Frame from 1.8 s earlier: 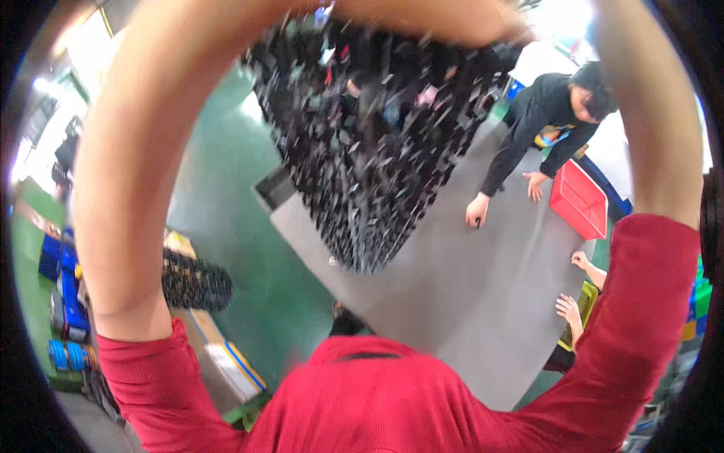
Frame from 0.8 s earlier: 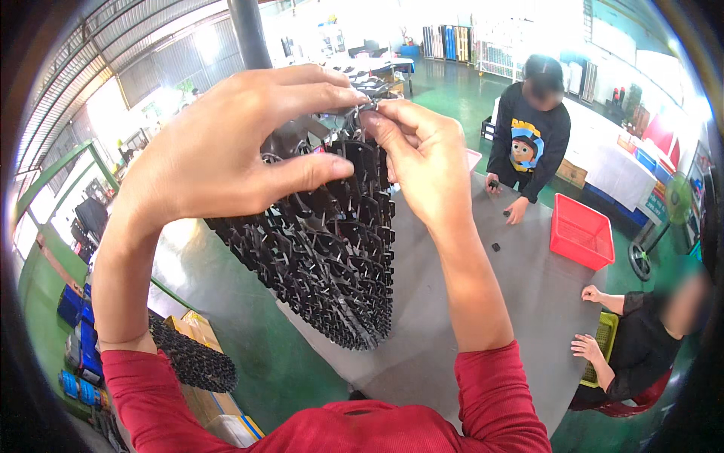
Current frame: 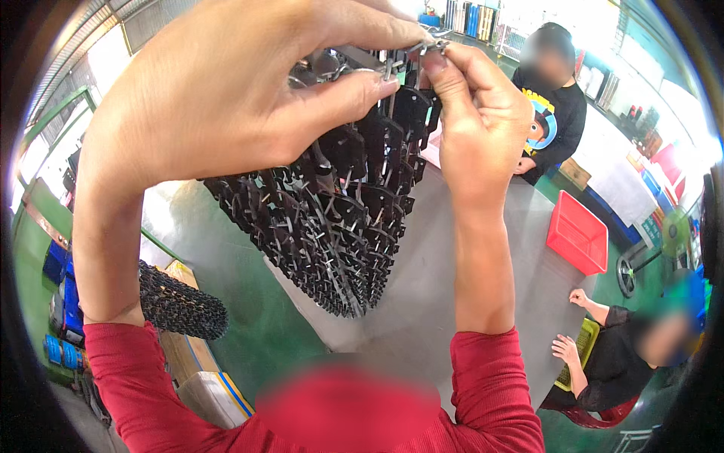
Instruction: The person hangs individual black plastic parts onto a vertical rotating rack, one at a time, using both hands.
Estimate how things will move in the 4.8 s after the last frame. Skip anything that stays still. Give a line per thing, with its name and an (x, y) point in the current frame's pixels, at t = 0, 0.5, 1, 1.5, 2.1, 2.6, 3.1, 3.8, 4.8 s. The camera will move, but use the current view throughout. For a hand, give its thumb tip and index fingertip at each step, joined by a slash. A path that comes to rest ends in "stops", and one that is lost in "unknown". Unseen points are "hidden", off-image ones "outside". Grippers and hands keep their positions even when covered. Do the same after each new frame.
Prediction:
metal rack hung with black parts: (340, 199) (338, 198) (335, 197) (356, 196) (355, 206) (343, 225) (337, 225) (329, 220) hidden
strand of black plastic parts: (407, 187) (405, 185) (422, 176) (448, 188) (454, 193) (452, 227) (448, 228) (439, 228) (488, 240)
right hand: (434, 61)/(424, 45) (441, 60)/(426, 49) (419, 60)/(391, 68) (457, 61)/(433, 63) (449, 75)/(420, 84) (434, 79)/(410, 73) (437, 75)/(396, 85) (434, 68)/(405, 66) (562, 123)/(553, 123)

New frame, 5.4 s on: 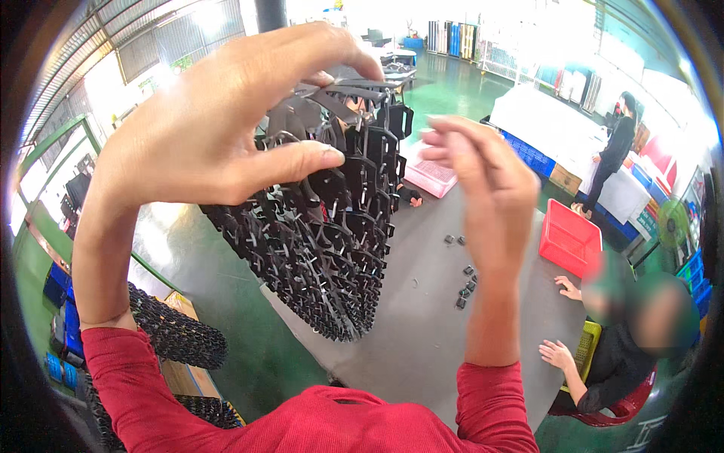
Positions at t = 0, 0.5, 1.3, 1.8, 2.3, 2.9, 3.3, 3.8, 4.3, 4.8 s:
metal rack hung with black parts: (317, 221) (310, 221) (317, 207) (322, 208) (324, 200) (311, 190) (299, 200) (277, 216) (287, 199) (302, 202)
strand of black plastic parts: hidden (390, 211) (393, 208) (394, 216) (401, 218) (441, 231) (439, 261) (439, 261) hidden hidden
strand of black plastic parts: hidden hidden hidden hidden hidden hidden hidden (374, 222) (384, 213) (403, 219)
left hand: (334, 157)/(384, 63) (318, 140)/(371, 82) (318, 137)/(373, 90) (309, 137)/(371, 83) (323, 131)/(378, 84) (328, 108)/(363, 62) (334, 151)/(366, 62) (288, 170)/(337, 101) (283, 132)/(338, 95) (309, 124)/(350, 86)
right hand: (464, 134)/(452, 117) (391, 109)/(383, 106) (416, 106)/(385, 115) (410, 100)/(379, 124) (419, 102)/(396, 117) (518, 159)/(513, 161) (504, 180)/(505, 174) (383, 110)/(347, 123) (387, 105)/(360, 133) (411, 105)/(389, 129)

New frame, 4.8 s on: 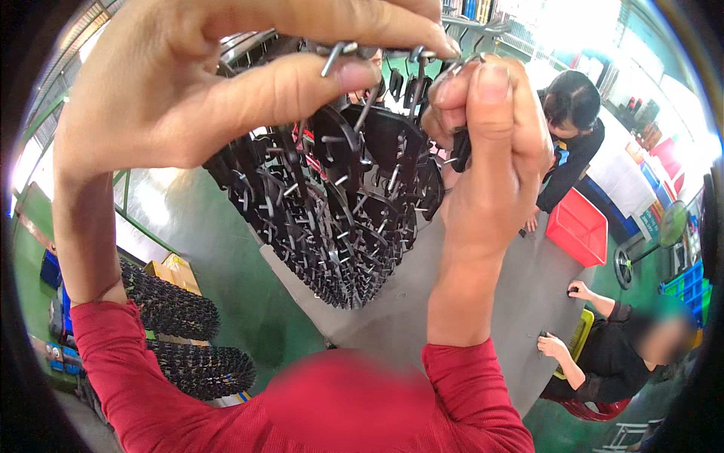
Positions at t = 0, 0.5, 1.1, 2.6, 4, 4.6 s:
metal rack hung with black parts: (328, 187) (354, 193) (349, 175) (337, 165) (301, 194) (323, 191)
strand of black plastic parts: (434, 198) (414, 199) (424, 191) (507, 238) (485, 243) (485, 243)
left hand: (348, 68)/(403, 25) (306, 51)/(349, 4) (326, 82)/(377, 40) (245, 63)/outside (401, 66)/(436, 4) (394, 60)/outside
right hand: (498, 66)/(449, 90) (489, 42)/(434, 89) (480, 62)/(425, 102) (523, 195)/(522, 197) outside (554, 56)/(534, 41)

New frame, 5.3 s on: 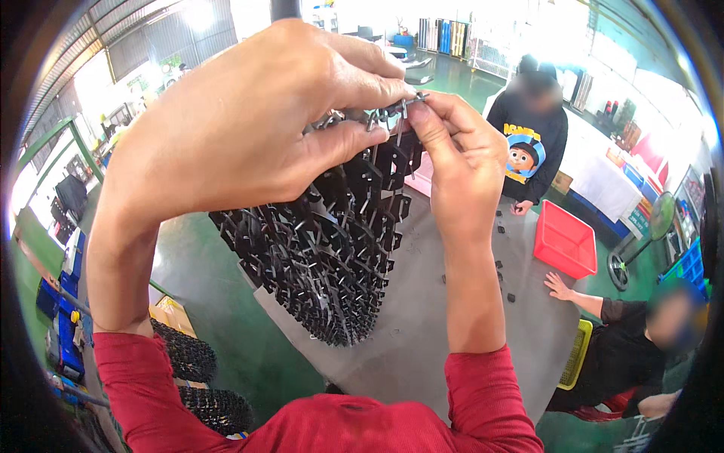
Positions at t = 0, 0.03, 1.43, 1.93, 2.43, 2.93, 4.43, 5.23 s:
metal rack hung with black parts: (322, 232) (321, 234) (330, 228) (329, 234) (322, 228) (344, 228) (356, 220) (300, 236)
strand of black plastic parts: (400, 210) (398, 211) (402, 211) (406, 212) (399, 214) (410, 213) (477, 274) (423, 291)
left hand: (350, 130)/(404, 92) (351, 131)/(405, 94) (333, 140)/(394, 97) (338, 136)/(406, 98) (344, 136)/(405, 96) (337, 141)/(402, 103) (332, 124)/(386, 53) (304, 148)/(361, 99)
right hand: (413, 108)/(406, 101) (414, 108)/(406, 101) (422, 112)/(392, 112) (412, 114)/(397, 109) (429, 108)/(405, 106) (442, 104)/(408, 112) (513, 190)/(508, 188) (397, 114)/(373, 111)

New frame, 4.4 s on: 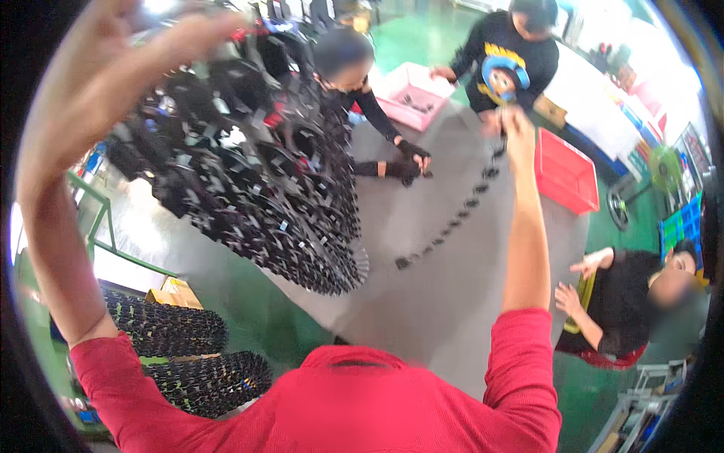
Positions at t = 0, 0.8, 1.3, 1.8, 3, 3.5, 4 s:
metal rack hung with black parts: (255, 164) (177, 206) (175, 184) (173, 180) (168, 199) (169, 188) hidden
strand of black plastic parts: (467, 207) (340, 265) hidden hidden hidden hidden hidden
strand of black plastic parts: hidden (252, 155) (252, 113) (277, 156) (344, 273) hidden hidden
strand of black plastic parts: hidden hidden hidden hidden (261, 177) (222, 171) (236, 173)
left hand: (186, 51)/outside (165, 93)/(221, 6) (167, 82)/outside (192, 52)/outside (174, 115)/(221, 10) (175, 114)/(218, 19) unknown
right hand: (500, 112)/(495, 110) (293, 13)/(270, 22) outside/(301, 25) outside/(334, 15) (338, 52)/(322, 40) (272, 29)/(264, 31) (289, 30)/(284, 29)

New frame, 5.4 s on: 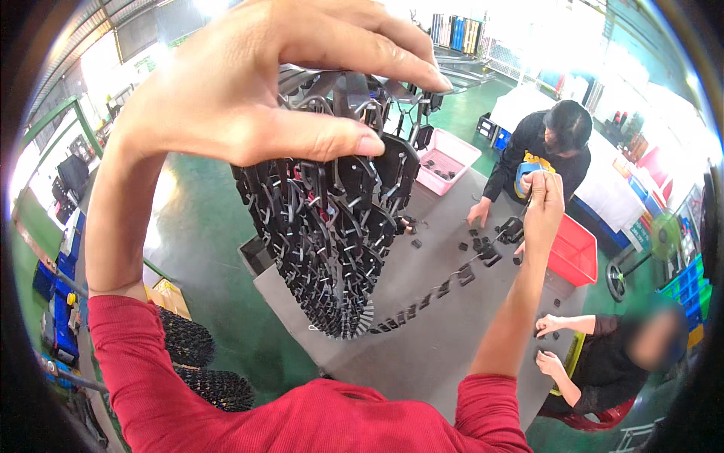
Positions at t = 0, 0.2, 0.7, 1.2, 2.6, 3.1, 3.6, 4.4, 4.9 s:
metal rack hung with black parts: (322, 215) (319, 215) (290, 224) (278, 223) (297, 205) (298, 225) (308, 230) (343, 277) (348, 241)
strand of black plastic parts: (462, 276) (470, 284) (418, 331) (418, 331) (418, 331) (418, 331) (418, 331) hidden hidden
strand of black plastic parts: hidden hidden (378, 233) (392, 240) (447, 291) (447, 291) (447, 291) hidden hidden
strand of black plastic parts: hidden hidden hidden hidden hidden hidden hidden (428, 232) (435, 200)
left hand: (357, 140)/(425, 80) (333, 139)/(428, 75) (302, 162)/(370, 100) (298, 157)/(361, 98) (354, 126)/(416, 69) (399, 116)/(425, 72) (421, 150)/(441, 85) (421, 153)/(465, 97) (426, 110)/(473, 75)
right hand: (538, 177)/(528, 183) (523, 212)/(524, 216) (410, 134)/(366, 117) (433, 147)/(374, 158) outside unknown

